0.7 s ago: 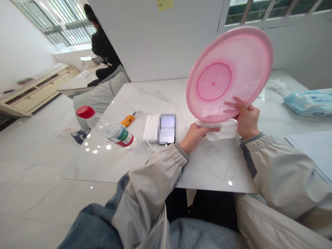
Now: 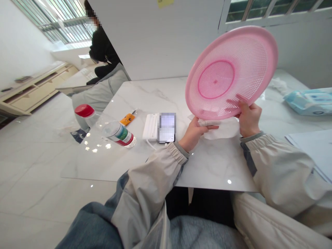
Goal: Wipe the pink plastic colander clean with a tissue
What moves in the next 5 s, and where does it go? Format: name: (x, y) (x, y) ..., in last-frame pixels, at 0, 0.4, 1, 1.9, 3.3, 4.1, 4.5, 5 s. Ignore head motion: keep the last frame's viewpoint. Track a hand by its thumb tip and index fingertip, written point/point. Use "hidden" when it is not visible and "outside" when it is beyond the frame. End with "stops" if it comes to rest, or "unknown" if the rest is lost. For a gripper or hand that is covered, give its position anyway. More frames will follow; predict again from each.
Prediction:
pink plastic colander: (230, 73) (224, 76) (227, 77) (220, 80) (240, 92) (232, 81) (230, 81) (238, 87)
white tissue: (219, 129) (217, 117) (206, 118) (203, 125) hidden (201, 124) stops
left hand: (212, 130)/(209, 113) (208, 125)/(207, 114) (202, 112)/(191, 105) (207, 122)/(206, 116) unknown
right hand: (238, 99)/(236, 95) (234, 102)/(232, 99) (236, 101)/(233, 102) (219, 113)/(214, 105) (240, 100)/(240, 98) (223, 104)/(218, 103) (225, 104)/(222, 102) (240, 99)/(237, 96)

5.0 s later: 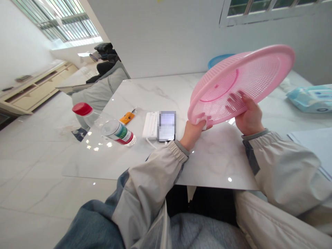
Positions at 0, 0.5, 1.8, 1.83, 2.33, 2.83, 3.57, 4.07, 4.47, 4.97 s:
pink plastic colander: (240, 84) (232, 78) (234, 76) (232, 76) (255, 84) (246, 77) (229, 79) (224, 88) (215, 87) (224, 83)
white tissue: (203, 123) (204, 123) (206, 122) (206, 122) (198, 120) (197, 121) (191, 121) stops
left hand: (209, 120)/(207, 112) (211, 118)/(207, 108) (216, 120)/(212, 113) (216, 120)/(212, 113) (208, 114)/(206, 113) (208, 114)/(200, 106) (202, 114)/(199, 108) (205, 114)/(198, 103) (201, 115)/(198, 108) (203, 114)/(202, 108)
right hand: (242, 96)/(239, 92) (225, 100)/(221, 100) (230, 98)/(226, 98) (230, 98)/(226, 98) (246, 94)/(246, 95) (226, 102)/(223, 103) (235, 100)/(235, 96) (239, 96)/(235, 92) (231, 97)/(225, 95) (232, 100)/(232, 96)

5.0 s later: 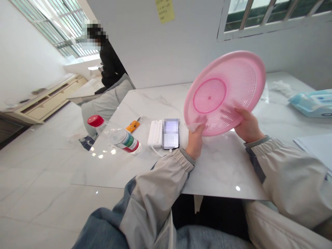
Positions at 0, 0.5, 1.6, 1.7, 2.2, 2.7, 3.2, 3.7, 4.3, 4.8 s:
pink plastic colander: (225, 93) (234, 89) (246, 83) (248, 81) (257, 75) (258, 76) (241, 90) (251, 80) (235, 87) (225, 92)
white tissue: (195, 127) (201, 124) (196, 121) (199, 123) (206, 129) (196, 116) (200, 120) (197, 116) (209, 119) (199, 126)
left hand: (207, 122)/(205, 116) (211, 120)/(202, 115) (203, 121)/(203, 130) (203, 121)/(200, 131) (199, 124)/(198, 131) (204, 120)/(199, 131) (208, 118)/(203, 130) (206, 118)/(198, 131) (212, 123)/(186, 105) (204, 120)/(202, 116)
right hand: (234, 108)/(234, 103) (247, 102)/(242, 99) (256, 100)/(253, 98) (257, 100)/(253, 98) (257, 101)/(253, 97) (261, 100)/(259, 94) (266, 97)/(264, 92) (260, 102)/(261, 95) (246, 104)/(248, 98) (233, 108)/(234, 101)

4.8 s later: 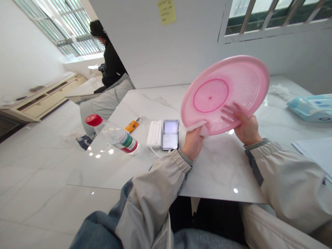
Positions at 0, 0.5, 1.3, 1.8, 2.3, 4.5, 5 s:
pink plastic colander: (225, 95) (227, 96) (232, 94) (234, 93) (233, 91) (245, 95) (237, 91)
white tissue: (198, 127) (200, 130) (203, 132) (204, 131) (210, 136) (203, 133) (208, 136)
left hand: (203, 122)/(202, 118) (209, 125)/(205, 119) (212, 125)/(210, 119) (214, 126)/(211, 119) (220, 129)/(219, 120) (214, 138)/(210, 141) (216, 141)/(212, 144)
right hand: (232, 110)/(234, 103) (232, 112)/(232, 104) (234, 111)/(234, 104) (233, 112)/(233, 104) (231, 111)/(230, 105) (245, 103)/(242, 102) (236, 106)/(236, 103)

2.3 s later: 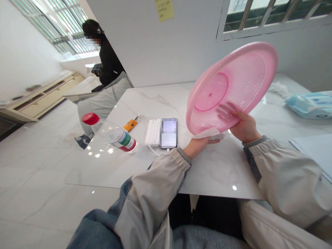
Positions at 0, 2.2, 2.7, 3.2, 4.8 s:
pink plastic colander: (231, 89) (244, 92) (236, 89) (258, 93) (226, 91)
white tissue: (209, 134) (202, 132) (206, 134) hidden (204, 135)
left hand: (219, 127)/(217, 118) (213, 136)/(208, 139) (214, 139)/(210, 143) unknown
right hand: (229, 109)/(229, 103) (244, 101)/(241, 99) (235, 103)/(235, 101) (255, 96)/(249, 99) (230, 105)/(219, 105)

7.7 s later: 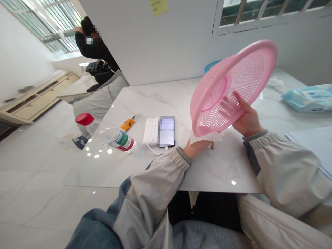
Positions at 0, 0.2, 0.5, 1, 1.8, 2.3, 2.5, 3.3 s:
white tissue: (206, 138) (204, 137) (202, 136) (202, 135) (204, 133) (201, 130) (200, 133) hidden
left hand: (216, 137)/(213, 145) (214, 138)/(209, 145) (216, 135)/(206, 144) (209, 142)/(206, 142) (213, 134)/(210, 144) (212, 129)/(210, 134) (211, 130)/(210, 132) unknown

